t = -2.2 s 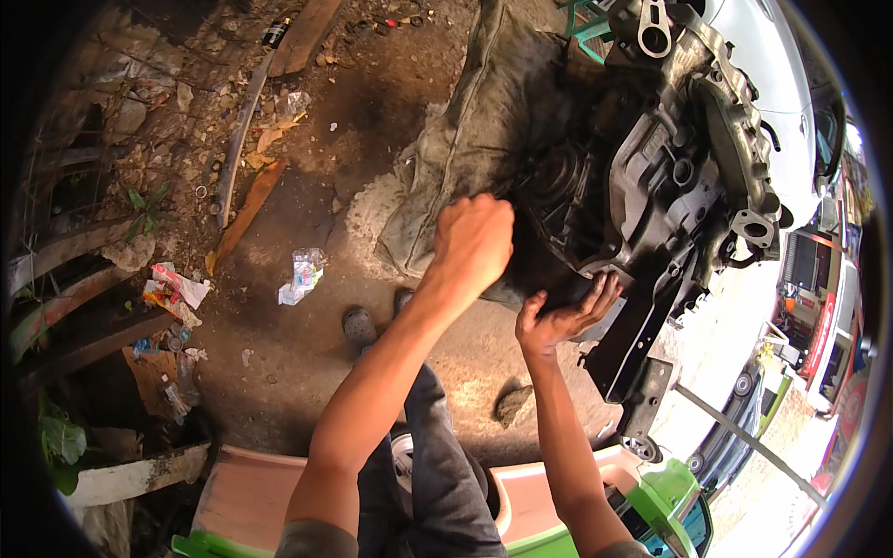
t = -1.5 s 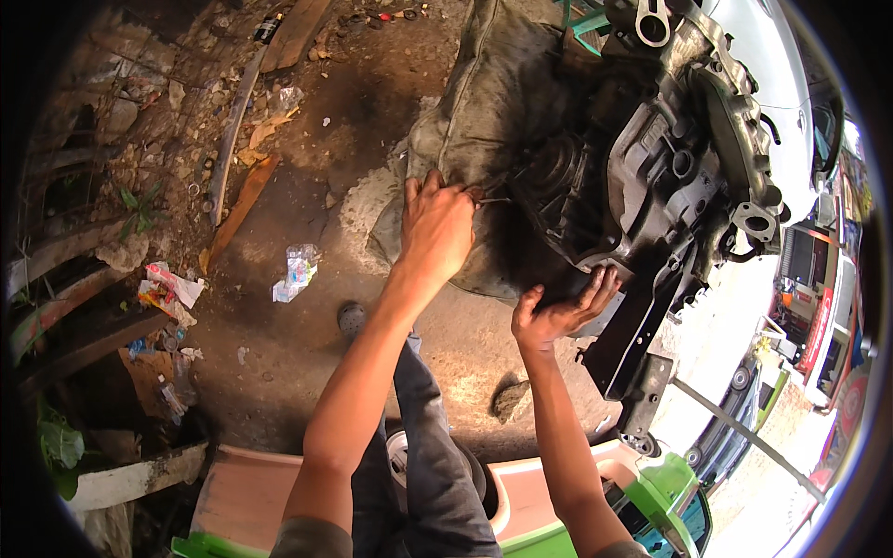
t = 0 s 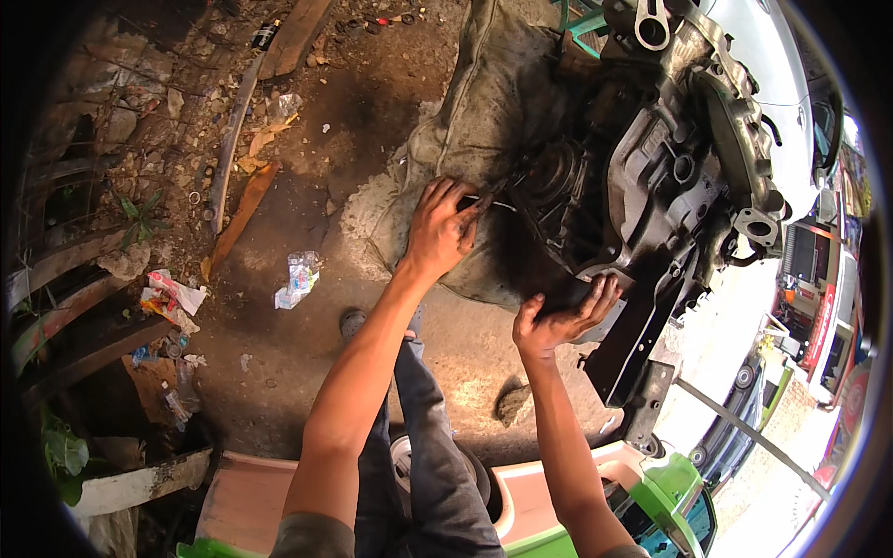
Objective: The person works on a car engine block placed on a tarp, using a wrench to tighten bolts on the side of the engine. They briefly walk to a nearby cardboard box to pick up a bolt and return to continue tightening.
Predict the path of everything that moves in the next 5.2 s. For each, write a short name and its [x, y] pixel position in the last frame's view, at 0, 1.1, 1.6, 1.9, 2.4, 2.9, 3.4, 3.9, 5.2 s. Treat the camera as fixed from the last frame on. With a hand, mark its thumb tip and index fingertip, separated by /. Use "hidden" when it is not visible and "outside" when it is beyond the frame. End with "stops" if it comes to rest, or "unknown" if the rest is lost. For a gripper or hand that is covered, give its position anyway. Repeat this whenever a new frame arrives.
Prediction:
small metal ring wrench: [488, 202] [465, 241] [484, 201] [480, 200] [484, 203] [487, 204] [500, 227] [514, 254] [489, 202]
left hand: [470, 221]/[484, 203] [480, 237]/[474, 232] [457, 227]/[475, 199] [448, 212]/[463, 194] [471, 208]/[488, 196] [474, 207]/[482, 199] [501, 253]/[505, 229] [496, 267]/[505, 243] [465, 211]/[491, 195]

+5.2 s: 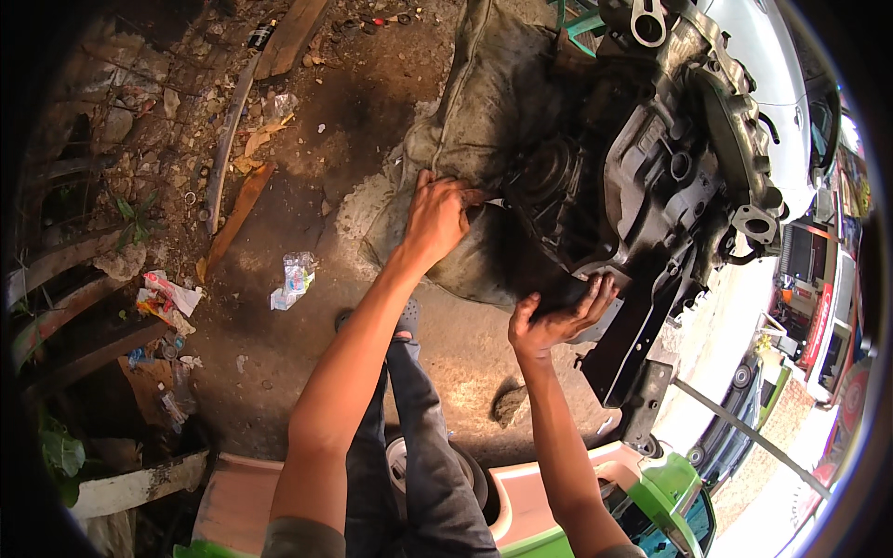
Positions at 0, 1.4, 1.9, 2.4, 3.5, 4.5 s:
left hand: [460, 210]/[487, 194] [470, 221]/[493, 193] [478, 229]/[486, 212] [511, 271]/[522, 237] [459, 217]/[474, 184] [445, 211]/[464, 186]

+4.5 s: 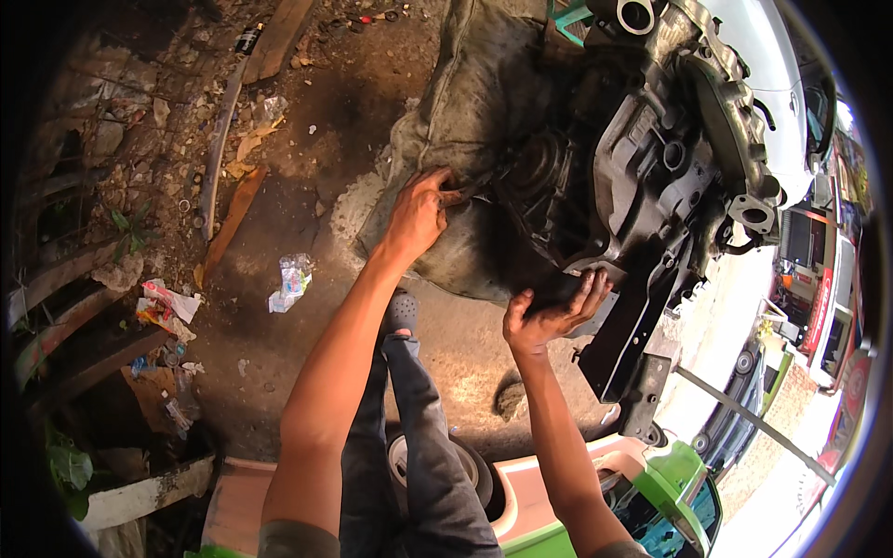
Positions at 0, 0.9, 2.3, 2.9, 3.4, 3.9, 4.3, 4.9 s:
small metal ring wrench: [466, 195] [475, 194] [489, 224] [479, 220] [471, 216] [471, 203] [476, 198] [480, 203]
left hand: [436, 208]/[455, 182] [454, 195]/[468, 187] [482, 260]/[489, 230] [478, 255]/[479, 239] [438, 227]/[463, 193] [456, 213]/[477, 195] [455, 207]/[474, 192] [464, 217]/[468, 210]

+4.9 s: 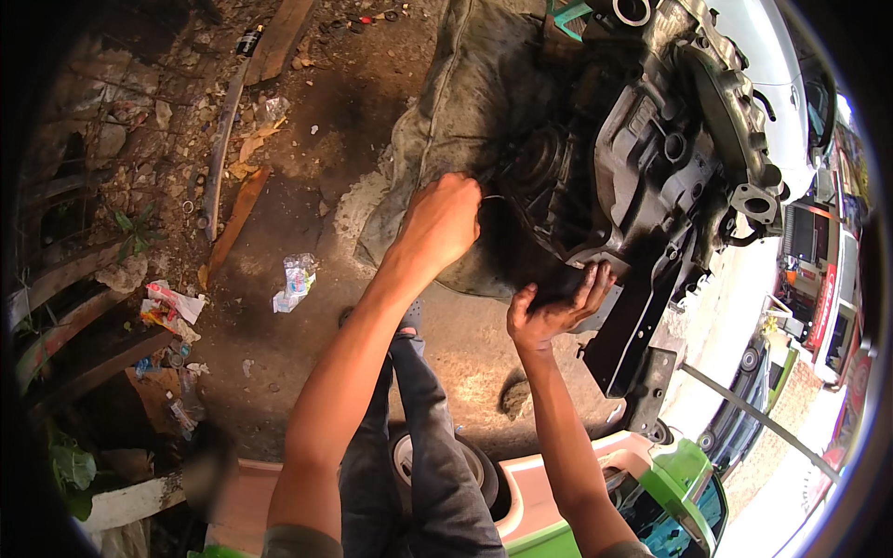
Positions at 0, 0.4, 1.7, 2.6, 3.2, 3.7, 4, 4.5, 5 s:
small metal ring wrench: [483, 198] [505, 233] hidden [472, 202] [468, 197] [471, 190] [472, 188] [475, 189] [493, 216]
left hand: [466, 213]/[471, 206] [509, 259]/[507, 242] [494, 259]/[490, 255] [453, 214]/[450, 209] [452, 202]/[457, 188] [456, 195]/[477, 174] [455, 188]/[473, 170] [459, 196]/[476, 172] [493, 242]/[503, 222]

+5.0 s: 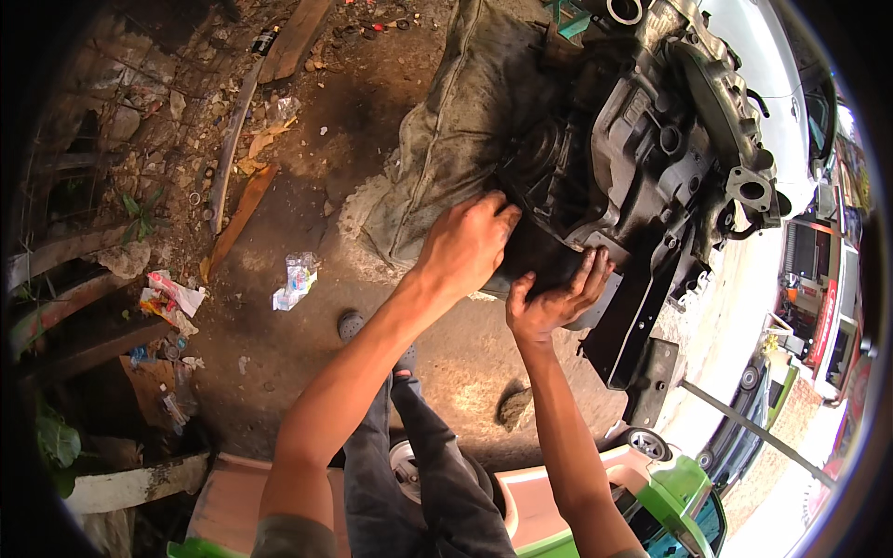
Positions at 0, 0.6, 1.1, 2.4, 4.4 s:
small metal ring wrench: [495, 210] [517, 245] [467, 216] [474, 188] [485, 213]
left hand: [494, 234]/[504, 215] [503, 255]/[518, 237] [441, 228]/[453, 192] [454, 191]/[475, 178] [460, 230]/[483, 197]

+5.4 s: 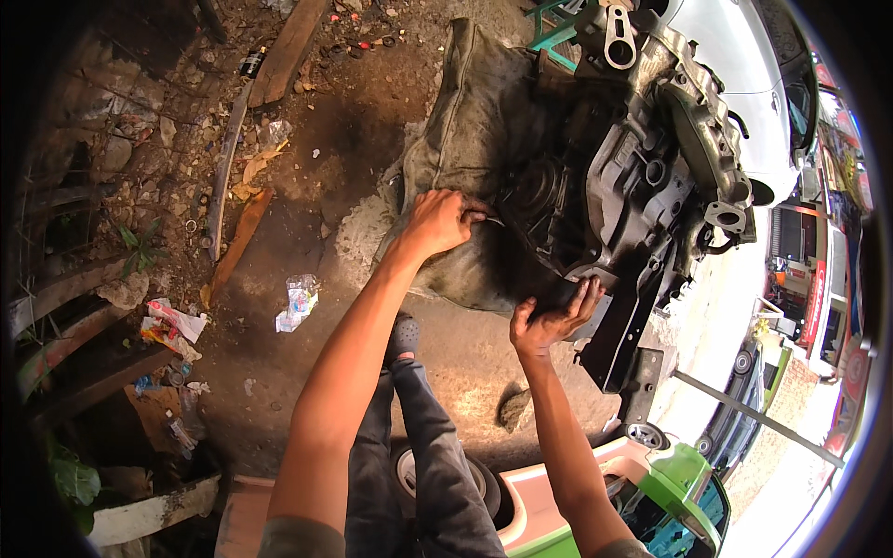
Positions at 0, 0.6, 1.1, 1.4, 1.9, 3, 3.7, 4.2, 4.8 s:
small metal ring wrench: [480, 216] [477, 228] [480, 225] [482, 220] [480, 220] [481, 219] [517, 262] [497, 242] [473, 220]
left hand: [473, 217]/[479, 212] [467, 233]/[477, 223] [464, 232]/[482, 216] [470, 226]/[482, 217] [474, 223]/[477, 215] [478, 222]/[486, 214] [512, 282]/[521, 257] [468, 276]/[473, 247] [459, 231]/[461, 214]

